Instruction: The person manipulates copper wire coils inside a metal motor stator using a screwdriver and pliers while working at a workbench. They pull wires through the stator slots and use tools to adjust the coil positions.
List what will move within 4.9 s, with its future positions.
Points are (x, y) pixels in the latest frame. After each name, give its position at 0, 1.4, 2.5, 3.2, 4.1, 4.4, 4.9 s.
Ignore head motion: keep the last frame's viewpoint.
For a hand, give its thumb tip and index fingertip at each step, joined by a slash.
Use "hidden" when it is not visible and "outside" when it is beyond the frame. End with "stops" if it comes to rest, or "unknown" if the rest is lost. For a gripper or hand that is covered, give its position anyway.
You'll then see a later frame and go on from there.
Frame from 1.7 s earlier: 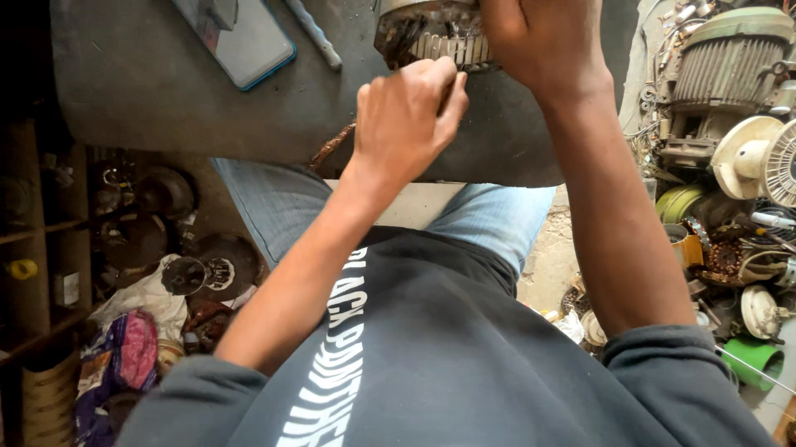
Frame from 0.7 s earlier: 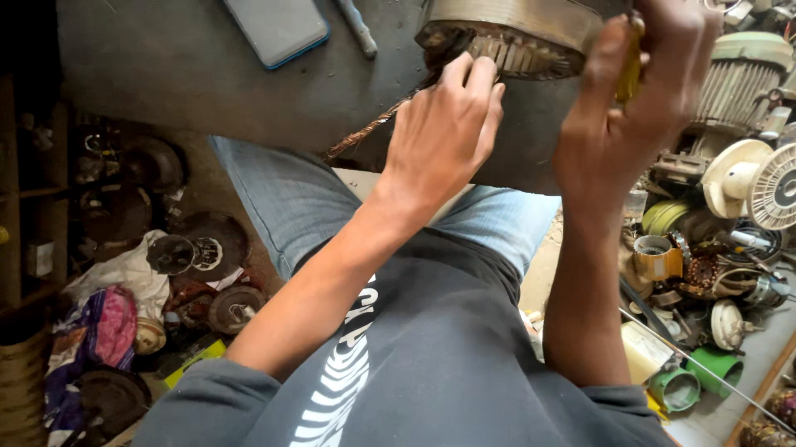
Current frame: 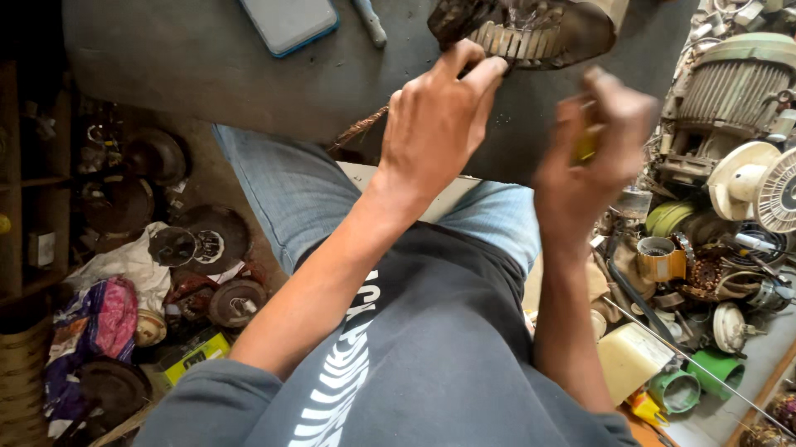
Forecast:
metal motor stator: (529, 25) (518, 18) (506, 4) outside outside outside outside
yellow-handled screwdriver: (585, 139) (543, 118) (614, 38) (585, 125) outside outside (553, 53)
left hand: (495, 83)/(498, 67) (492, 84)/(483, 64) (495, 73)/(482, 61) (500, 78)/(493, 52) (504, 69)/(477, 60) (503, 55)/(474, 59) (498, 73)/(481, 52)
right hand: (567, 95)/(584, 75) (526, 106)/(537, 91) outside (567, 83)/(581, 87) outside outside outside

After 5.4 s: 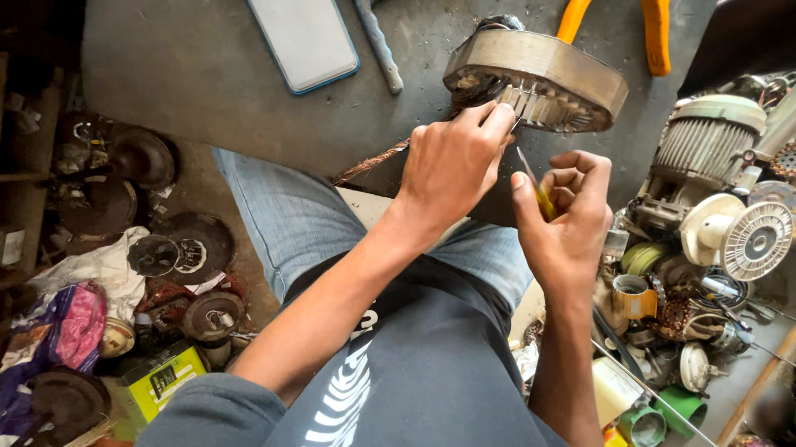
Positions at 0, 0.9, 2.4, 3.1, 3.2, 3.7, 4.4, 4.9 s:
yellow-handled screwdriver: (540, 194) (543, 165) (539, 146) (545, 167) (538, 167) (535, 168) (525, 167) (516, 163)
right hand: (528, 176)/(558, 167) (528, 158)/(544, 142) (523, 136)/(543, 131) (534, 153)/(549, 150) (527, 152)/(543, 150) (519, 153)/(539, 152) (513, 151)/(531, 148) (510, 146)/(523, 148)

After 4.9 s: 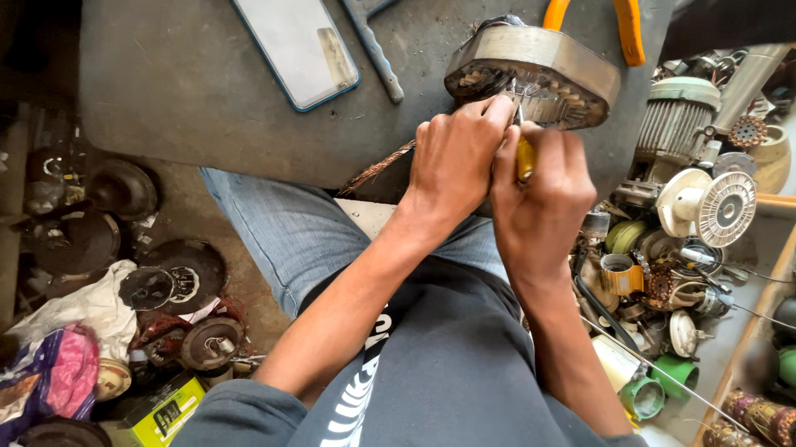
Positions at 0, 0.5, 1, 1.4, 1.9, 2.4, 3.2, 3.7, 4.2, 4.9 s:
metal motor stator: (532, 75) (528, 73) (546, 81) (528, 74) (529, 62) (527, 58) (518, 64) (518, 71) (510, 73) (515, 78)
yellow-handled screwdriver: (524, 149) (549, 162) (601, 170) (679, 158) (599, 19) hidden hidden (612, 31) hidden hidden
twisted copper wire bundle: (381, 165) (381, 165) (381, 165) (381, 165) (381, 165) (381, 165) (431, 115) (370, 161) stops
left hand: (511, 128)/(502, 116) (511, 131)/(497, 117) (511, 142)/(531, 104) (481, 133)/(506, 106) (526, 111)/(528, 95) (532, 129)/(539, 122) (436, 136)/(446, 129) (503, 174)/(519, 155) (506, 143)/(520, 130) (513, 142)/(525, 125)
right hand: (516, 134)/(529, 134) (543, 142)/(541, 140) (600, 169)/(608, 157) (684, 153)/(687, 144) outside/(603, 30) outside/(582, 37) (578, 2)/(585, 30) (583, 14)/(593, 26) unknown

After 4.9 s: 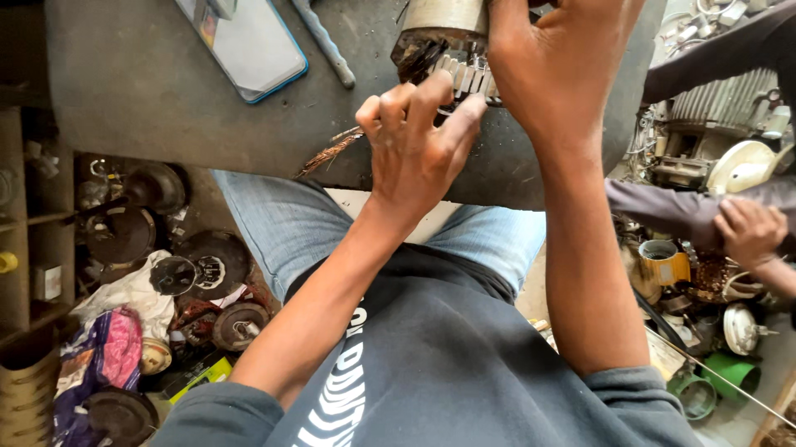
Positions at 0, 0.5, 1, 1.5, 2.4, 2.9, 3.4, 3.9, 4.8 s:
metal motor stator: (453, 47) (453, 49) (470, 46) (468, 49) (471, 49) (467, 50) (472, 44) (453, 51) (438, 47)
yellow-handled screwdriver: hidden hidden (620, 54) (522, 174) (499, 164) (488, 146) (640, 70) outside outside
left hand: (470, 117)/(475, 99) (410, 171)/(433, 142) (455, 118)/(453, 92) (449, 111)/(440, 93) (436, 118)/(436, 88) (448, 118)/(442, 92) (445, 122)/(449, 86) (459, 102)/(445, 83) (454, 82)/(444, 83)
right hand: outside/(526, 7) outside/(519, 5) (608, 41)/(614, 36) (515, 166)/(534, 155) (490, 152)/(499, 140) (481, 136)/(491, 125) (628, 79)/(645, 58) outside outside

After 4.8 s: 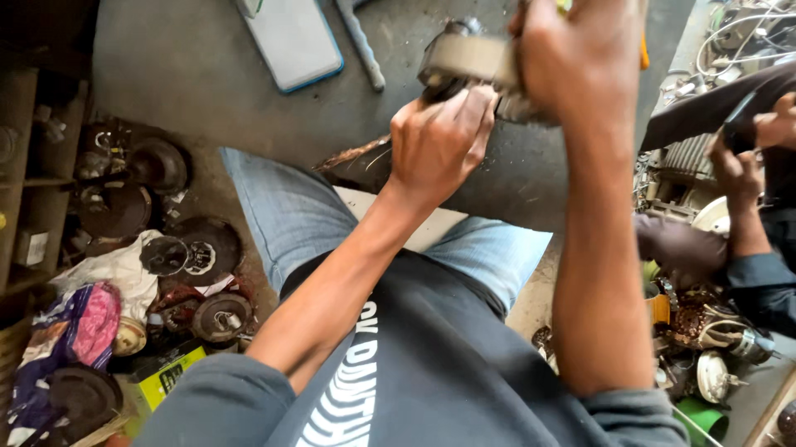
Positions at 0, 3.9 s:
metal motor stator: (483, 72) (519, 74)
twisted copper wire bundle: (356, 153) (448, 120)
left hand: (491, 105)/(482, 104) (451, 136)/(450, 110)
right hand: outside/(523, 1) outside/(580, 8)

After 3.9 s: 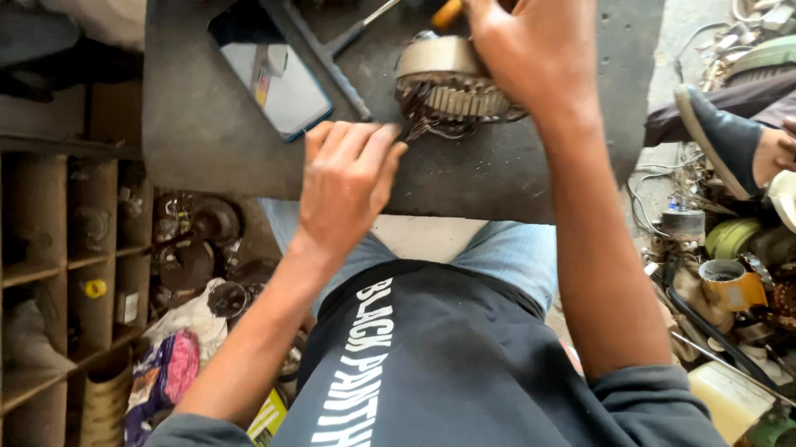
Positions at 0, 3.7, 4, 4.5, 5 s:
yellow-handled screwdriver: hidden hidden hidden (528, 36) (543, 213)
twisted copper wire bundle: (405, 134) (403, 161) (387, 152) (370, 155) (350, 187)
left hand: (402, 149)/(395, 126) (379, 194)/(393, 216) (361, 170)/(369, 194) (352, 184)/(344, 155) (457, 146)/(451, 138)
right hand: outside/(496, 8) (499, 10)/(497, 21) outside (502, 30)/(508, 29) (530, 211)/(538, 204)

